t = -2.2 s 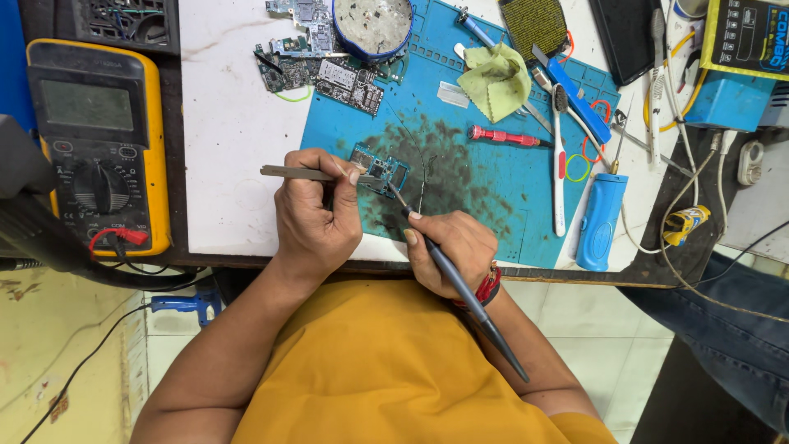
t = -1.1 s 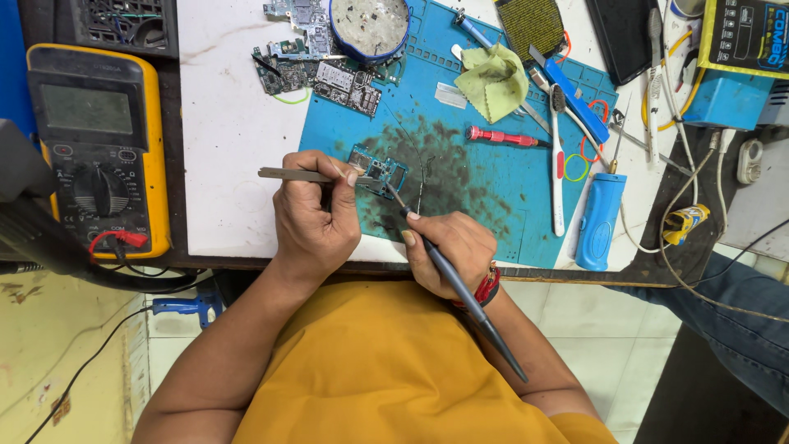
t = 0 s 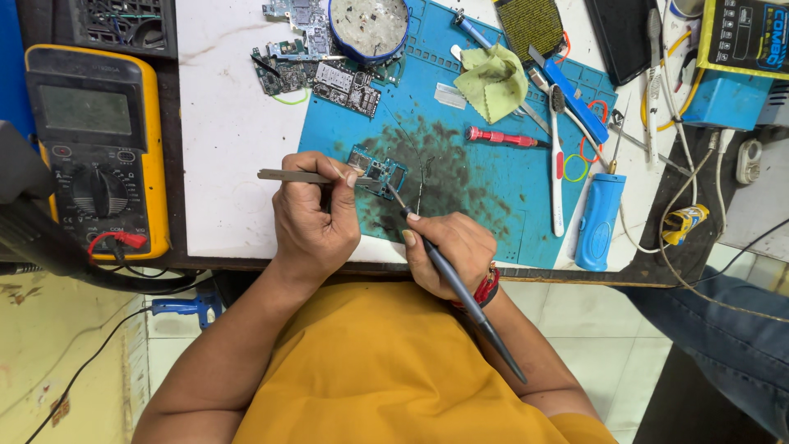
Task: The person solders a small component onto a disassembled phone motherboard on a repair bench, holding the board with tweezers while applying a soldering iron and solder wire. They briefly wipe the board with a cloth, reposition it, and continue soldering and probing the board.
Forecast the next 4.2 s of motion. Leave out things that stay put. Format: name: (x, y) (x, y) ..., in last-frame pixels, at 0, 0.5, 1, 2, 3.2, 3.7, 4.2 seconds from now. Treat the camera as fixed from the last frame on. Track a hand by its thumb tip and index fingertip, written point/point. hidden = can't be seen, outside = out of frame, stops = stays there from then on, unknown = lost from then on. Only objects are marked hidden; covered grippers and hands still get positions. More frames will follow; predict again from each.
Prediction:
grey soldering iron: (455, 280) (475, 271) (468, 273) stops
right hand: (410, 226)/(413, 217) (428, 226)/(435, 221) (419, 227)/(427, 222) stops

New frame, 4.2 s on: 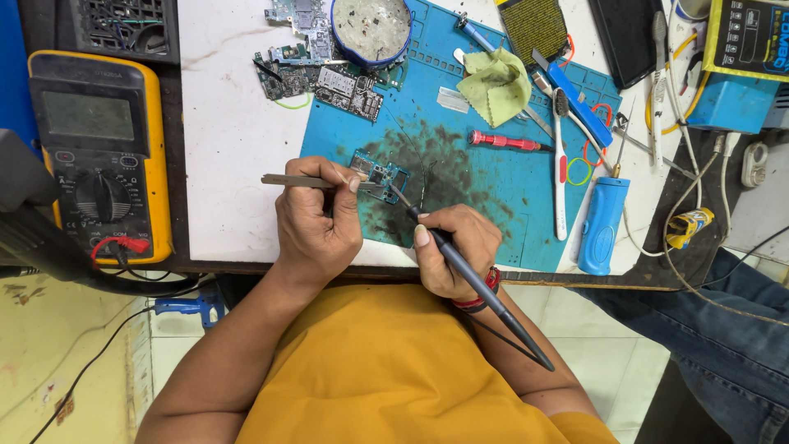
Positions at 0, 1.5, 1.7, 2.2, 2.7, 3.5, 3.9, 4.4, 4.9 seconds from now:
grey soldering iron: (469, 274) (469, 274) (469, 273) (470, 272) (471, 270) (453, 229) (476, 273) stops
right hand: (422, 225)/(429, 221) (422, 223)/(429, 220) (422, 222)/(429, 219) (422, 221)/(429, 218) (425, 219)/(431, 215) (422, 200)/(457, 172) (429, 220)/(435, 220) (423, 222)/(428, 221) (422, 223)/(430, 223)

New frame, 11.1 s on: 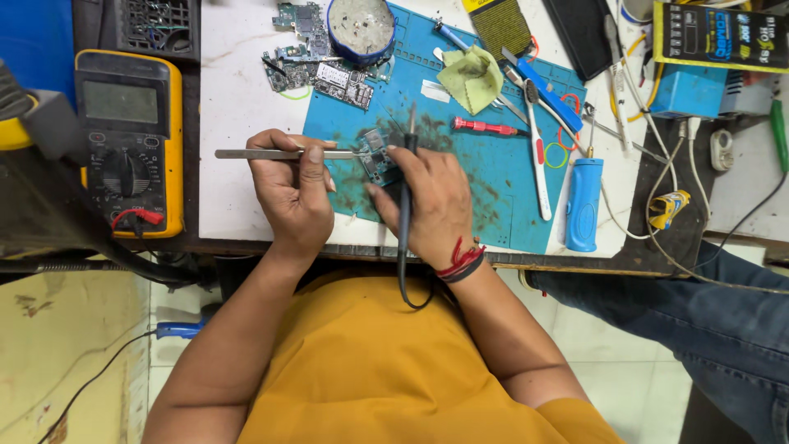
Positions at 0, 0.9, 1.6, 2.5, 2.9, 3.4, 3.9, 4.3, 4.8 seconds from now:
metal tweezers: (286, 154) (306, 167) (303, 169) (314, 172) (312, 173) (312, 172) (313, 172) (312, 172) (304, 171)
grey soldering iron: (406, 201) (419, 197) (469, 235) (453, 244) stops
small blue phone motherboard: (378, 158) (376, 173) stops
left hand: (317, 148)/(296, 143) (334, 160)/(315, 155) (333, 161)/(318, 157) (343, 166)/(329, 164) (340, 166)/(328, 164) (341, 164)/(327, 162) (341, 164)/(327, 162) (342, 164)/(328, 162) (335, 164)/(318, 160)
right hand: (378, 190)/(395, 147) (397, 169)/(408, 141) (422, 193)/(428, 180) (404, 200)/(410, 194) (404, 202)/(410, 196) (402, 201)/(408, 195) (402, 203)/(408, 195) (401, 203)/(407, 195) (407, 205)/(415, 201)

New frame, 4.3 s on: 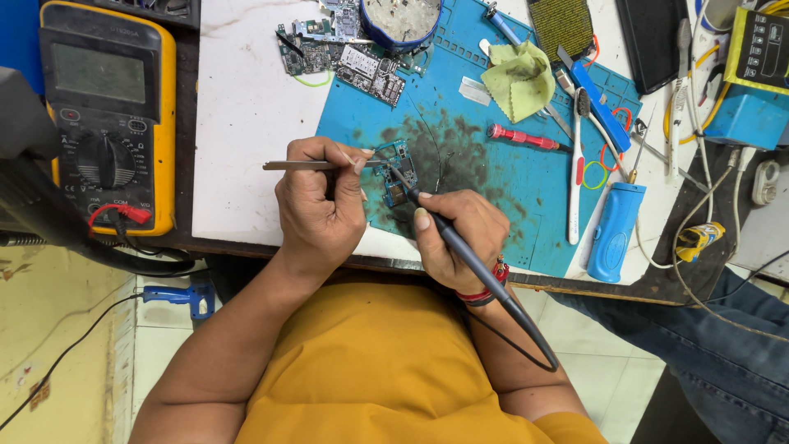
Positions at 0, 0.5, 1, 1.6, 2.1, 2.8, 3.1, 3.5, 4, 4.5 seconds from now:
grey soldering iron: (471, 261) (477, 265) (473, 263) (425, 249) (419, 213) (474, 271) stops
right hand: (420, 208)/(428, 200) (427, 211)/(435, 207) (423, 208)/(432, 205) (402, 218)/(407, 197) (384, 211)/(402, 159) (421, 215)/(430, 211) stops

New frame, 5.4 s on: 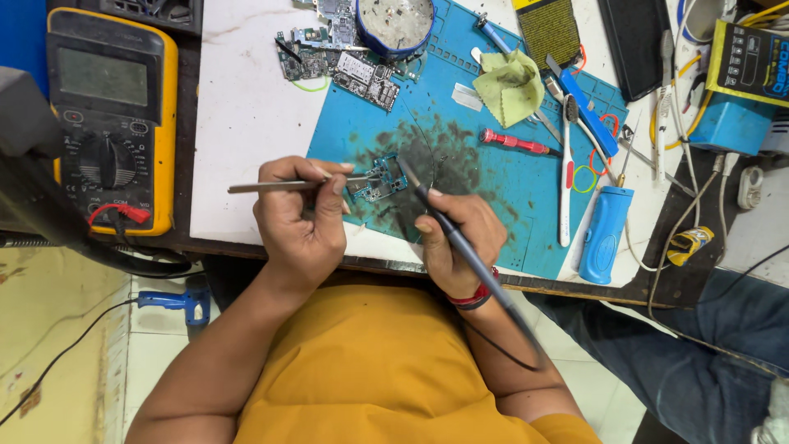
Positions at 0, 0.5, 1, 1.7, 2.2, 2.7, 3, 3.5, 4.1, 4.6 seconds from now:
metal tweezers: (300, 185) (323, 202) (323, 204) (322, 204) (323, 203) (322, 200) (320, 196) (320, 202) stops
grey soldering iron: (469, 255) (470, 272) (468, 273) (468, 272) (468, 271) (425, 231) (419, 230) (468, 269) (470, 278) (469, 279)
left hand: (340, 180)/(318, 172) (356, 193)/(341, 190) (357, 193)/(342, 190) (357, 194)/(342, 191) (358, 195)/(341, 191) (356, 191)/(341, 187) (352, 186)/(335, 182) (353, 192)/(337, 191) stops
right hand: (416, 214)/(434, 198) (414, 214)/(421, 210) (413, 212)/(420, 211) (414, 213)/(421, 210) (413, 213)/(420, 209) (401, 198)/(408, 170) (398, 200)/(406, 170) (423, 213)/(432, 206) (416, 218)/(425, 221) (416, 220)/(423, 221)

